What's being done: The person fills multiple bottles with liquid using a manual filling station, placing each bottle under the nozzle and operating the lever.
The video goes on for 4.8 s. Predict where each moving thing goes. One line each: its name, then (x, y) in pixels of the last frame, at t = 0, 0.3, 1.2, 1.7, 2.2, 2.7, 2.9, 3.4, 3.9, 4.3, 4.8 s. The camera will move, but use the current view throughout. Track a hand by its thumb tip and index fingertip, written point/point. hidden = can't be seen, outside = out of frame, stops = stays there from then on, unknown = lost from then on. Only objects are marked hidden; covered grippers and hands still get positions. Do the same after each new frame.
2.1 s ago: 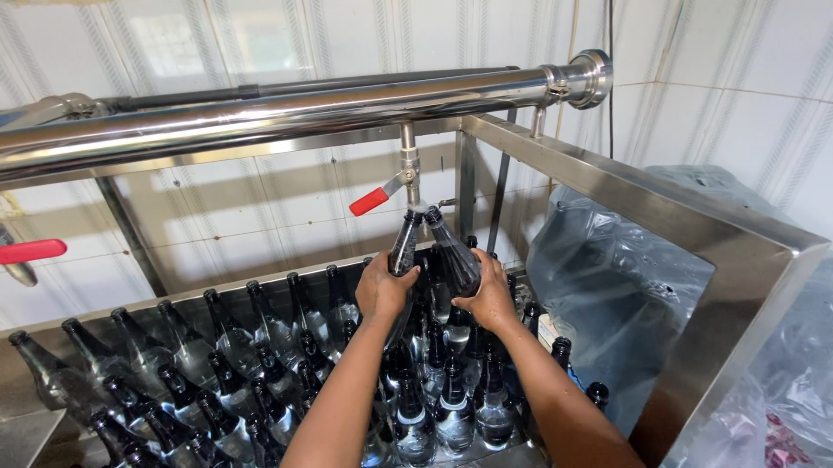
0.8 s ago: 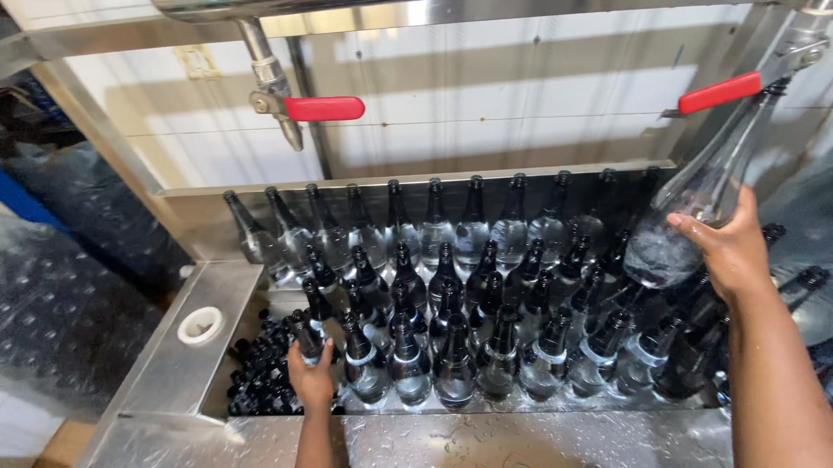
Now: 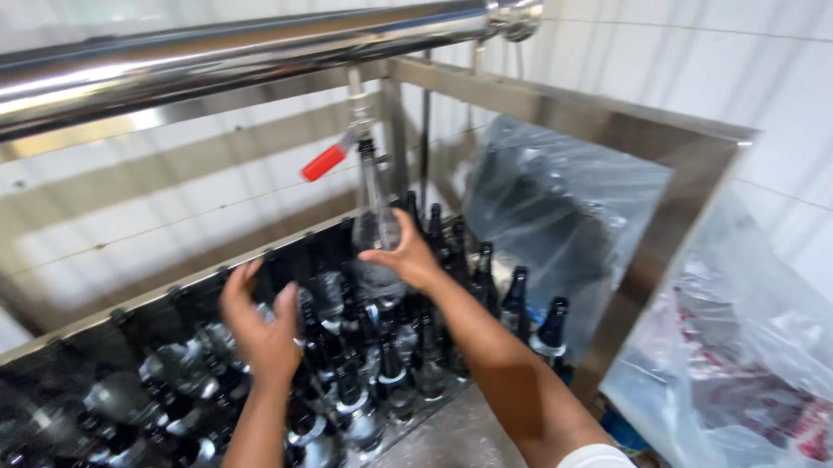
dark translucent bottle: (377, 227) (369, 226) (356, 234) (362, 231) (366, 229) (362, 216) (363, 218) (373, 210) (365, 231) stops
dark translucent bottle: hidden hidden hidden (714, 390) (673, 389) (374, 271) (375, 279) (372, 287) (353, 417) (359, 411) (369, 421)
left hand: (283, 289)/(246, 266) (390, 206)/(354, 198) (367, 209)/(350, 208) (371, 203)/(356, 206) (333, 204)/(343, 190) (336, 204)/(371, 179) (389, 232)/(368, 184) (388, 251)/(366, 208) (385, 411)/(338, 384) (391, 423)/(350, 398) (405, 458)/(347, 409)
right hand: (360, 255)/(391, 209) (386, 278)/(401, 222) (654, 354)/(666, 328) (719, 369)/(752, 355) (747, 394)/(767, 310) (353, 206)/(371, 176) (354, 198)/(370, 175) (351, 222)/(359, 190) (337, 226)/(363, 190) (342, 223)/(375, 187) (339, 226)/(360, 191)

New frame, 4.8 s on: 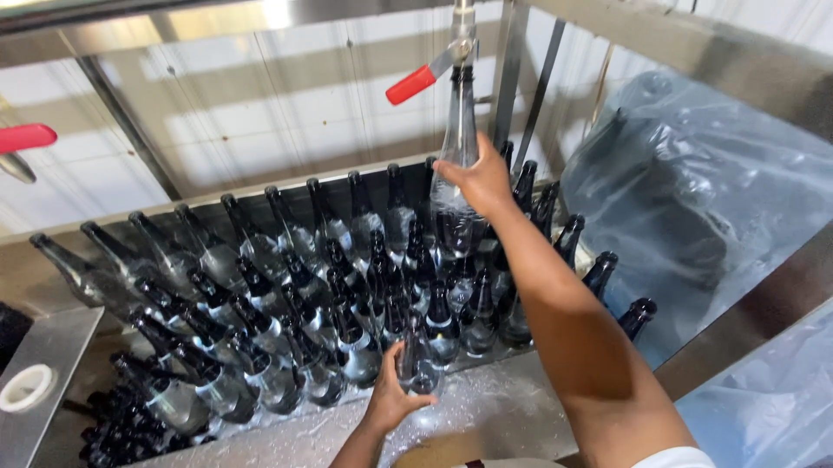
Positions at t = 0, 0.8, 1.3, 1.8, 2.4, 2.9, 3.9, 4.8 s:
dark translucent bottle: (458, 169) (453, 183) (455, 177) (479, 196) (495, 194) (490, 203) (553, 330) (537, 340)
dark translucent bottle: (416, 358) (399, 254) (399, 187) (414, 172) (426, 170) (426, 168) (458, 181) (435, 185)
left hand: (441, 402)/(400, 340) (426, 295)/(376, 248) (421, 225)/(381, 186) (432, 210)/(396, 171) (438, 210)/(403, 169) (436, 210)/(401, 167) (478, 174)/(450, 169) (450, 170)/(425, 159)
right hand: (432, 164)/(464, 132) (426, 165)/(472, 135) (425, 161)/(466, 129) (449, 180)/(467, 163) (469, 188)/(492, 165) (465, 194)/(497, 172) (513, 334)/(569, 314) (648, 412)/(655, 418)

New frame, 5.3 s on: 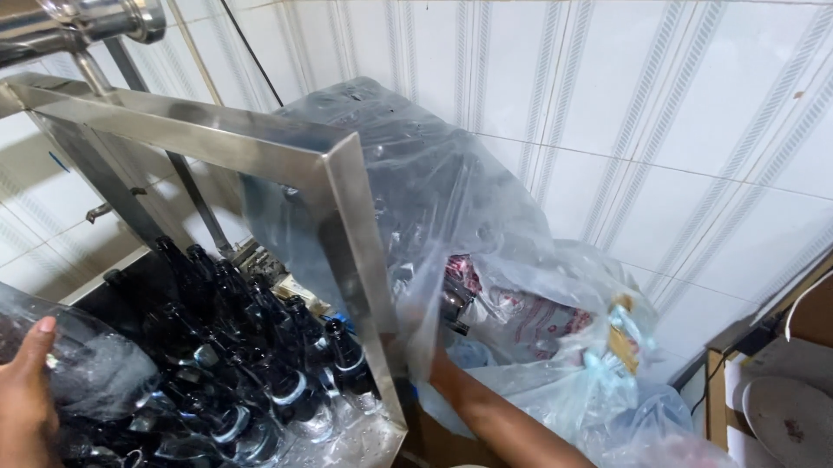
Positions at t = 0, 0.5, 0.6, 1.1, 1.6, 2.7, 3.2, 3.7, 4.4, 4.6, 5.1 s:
dark translucent bottle: (72, 358) (44, 369) (39, 370) (45, 343) (92, 326) (45, 290) (61, 322) (49, 327) (63, 326) (61, 327) (54, 333)
dark translucent bottle: (454, 304) (448, 293) (442, 291) (511, 323) (448, 346) (137, 385) outside outside outside outside outside
left hand: (48, 317)/(45, 323) (23, 333)/outside (23, 332)/outside (51, 324)/(10, 321) (74, 356)/(43, 306) (40, 332)/(76, 317) outside outside outside outside outside
right hand: (416, 310)/(427, 306) (439, 316)/(459, 297) (434, 315)/(454, 282) (523, 327)/(557, 290) (433, 415)/(487, 318) outside/(27, 270) outside/(44, 254) outside/(10, 282) outside/(49, 254) outside/(49, 253) outside/(43, 257)

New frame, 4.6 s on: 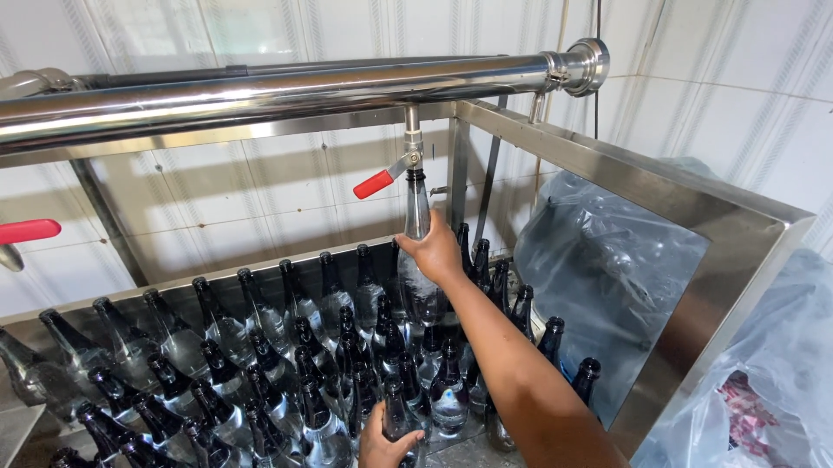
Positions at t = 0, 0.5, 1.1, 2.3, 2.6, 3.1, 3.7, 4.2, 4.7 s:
dark translucent bottle: (420, 254) (418, 255) (422, 252) (438, 266) (442, 282) (499, 422) (540, 446) stops
dark translucent bottle: (400, 423) (402, 411) (379, 276) (379, 259) (395, 251) (426, 256) (419, 254) (407, 262) (394, 260)
left hand: (426, 430)/(394, 403) (418, 420)/(400, 396) (402, 275)/(375, 261) (401, 264)/(374, 242) (415, 257)/(390, 235) (439, 242)/(425, 230) (433, 243)/(416, 228) (420, 246)/(403, 238) (406, 244)/(392, 241)
right hand: (396, 234)/(433, 208) (395, 235)/(431, 209) (390, 236)/(416, 218) (414, 254)/(435, 226) (419, 277)/(440, 257) (476, 414)/(490, 396) (516, 431)/(539, 418) outside (660, 460)/(678, 464)

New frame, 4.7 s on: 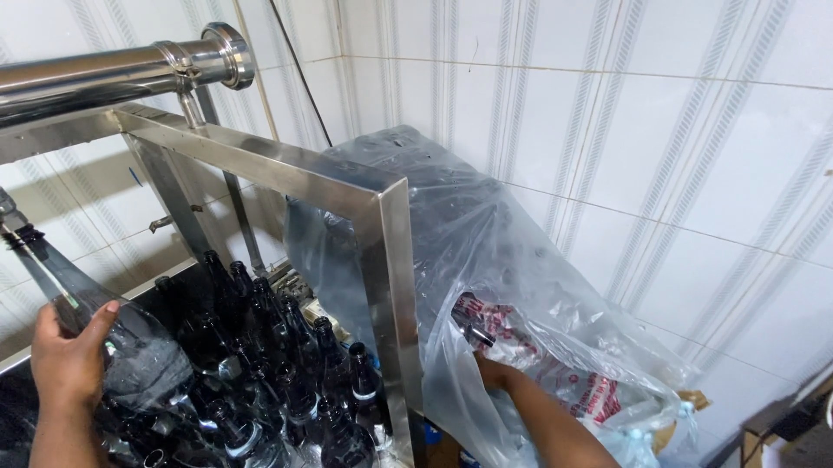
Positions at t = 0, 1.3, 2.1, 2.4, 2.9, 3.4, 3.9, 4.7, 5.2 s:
dark translucent bottle: (107, 331) (140, 317) (93, 312) (111, 306) (137, 311) stops
dark translucent bottle: hidden (490, 417) (130, 387) (147, 369) (216, 299) (211, 302) (213, 304) (221, 303) (220, 304)
left hand: (115, 304)/(94, 309) (120, 294)/(110, 279) (49, 318)/(105, 274) (91, 282)/(120, 275) (159, 288)/(123, 287) (153, 285)/(118, 281) (150, 288)/(116, 283) stops
right hand: (467, 371)/(480, 364) (561, 354)/(540, 317) (68, 297)/(110, 265) (82, 269)/(119, 243) (170, 280)/(168, 214) (156, 300)/(160, 254) (156, 306)/(163, 254) (168, 305)/(167, 266) (169, 305)/(167, 270)

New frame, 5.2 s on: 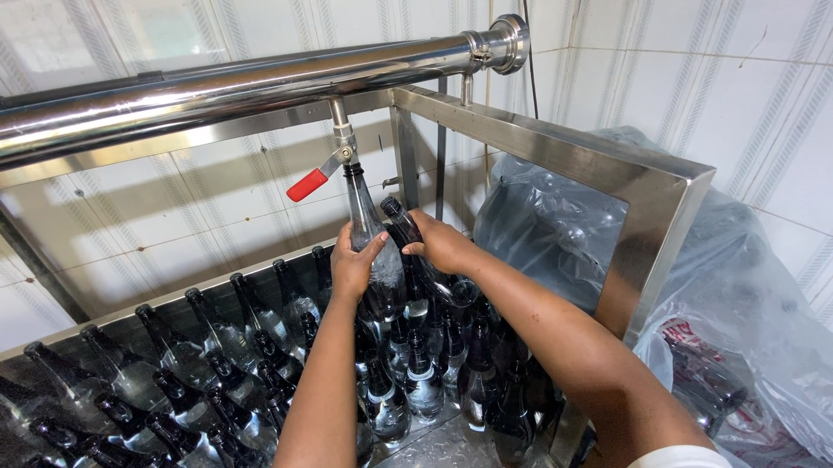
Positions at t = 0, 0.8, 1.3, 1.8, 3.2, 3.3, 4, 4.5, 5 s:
dark translucent bottle: (375, 247) (373, 248) (359, 261) (335, 261) (436, 394) stops
dark translucent bottle: (433, 257) (419, 233) (404, 222) (394, 229) (372, 251) (373, 252) (377, 252) (358, 257) (350, 263)
dark translucent bottle: (709, 382) (709, 382) (709, 382) (709, 382) (709, 382) (709, 382) (709, 382) (709, 382) (693, 386)
left hand: (390, 233)/(366, 223) (390, 231)/(366, 221) (380, 250)/(347, 240) (359, 259)/(325, 244) (451, 402)/(424, 377) (453, 400)/(427, 375) (362, 216)/(349, 209) (374, 229)/(351, 233) (360, 234)/(343, 234)
right hand: (402, 247)/(404, 221) (396, 229)/(402, 198) (391, 226)/(394, 196) (372, 228)/(381, 195) (348, 216)/(356, 204) (349, 216)/(358, 201) (362, 208)/(370, 197) (649, 409)/(640, 408) (669, 406)/(737, 414)

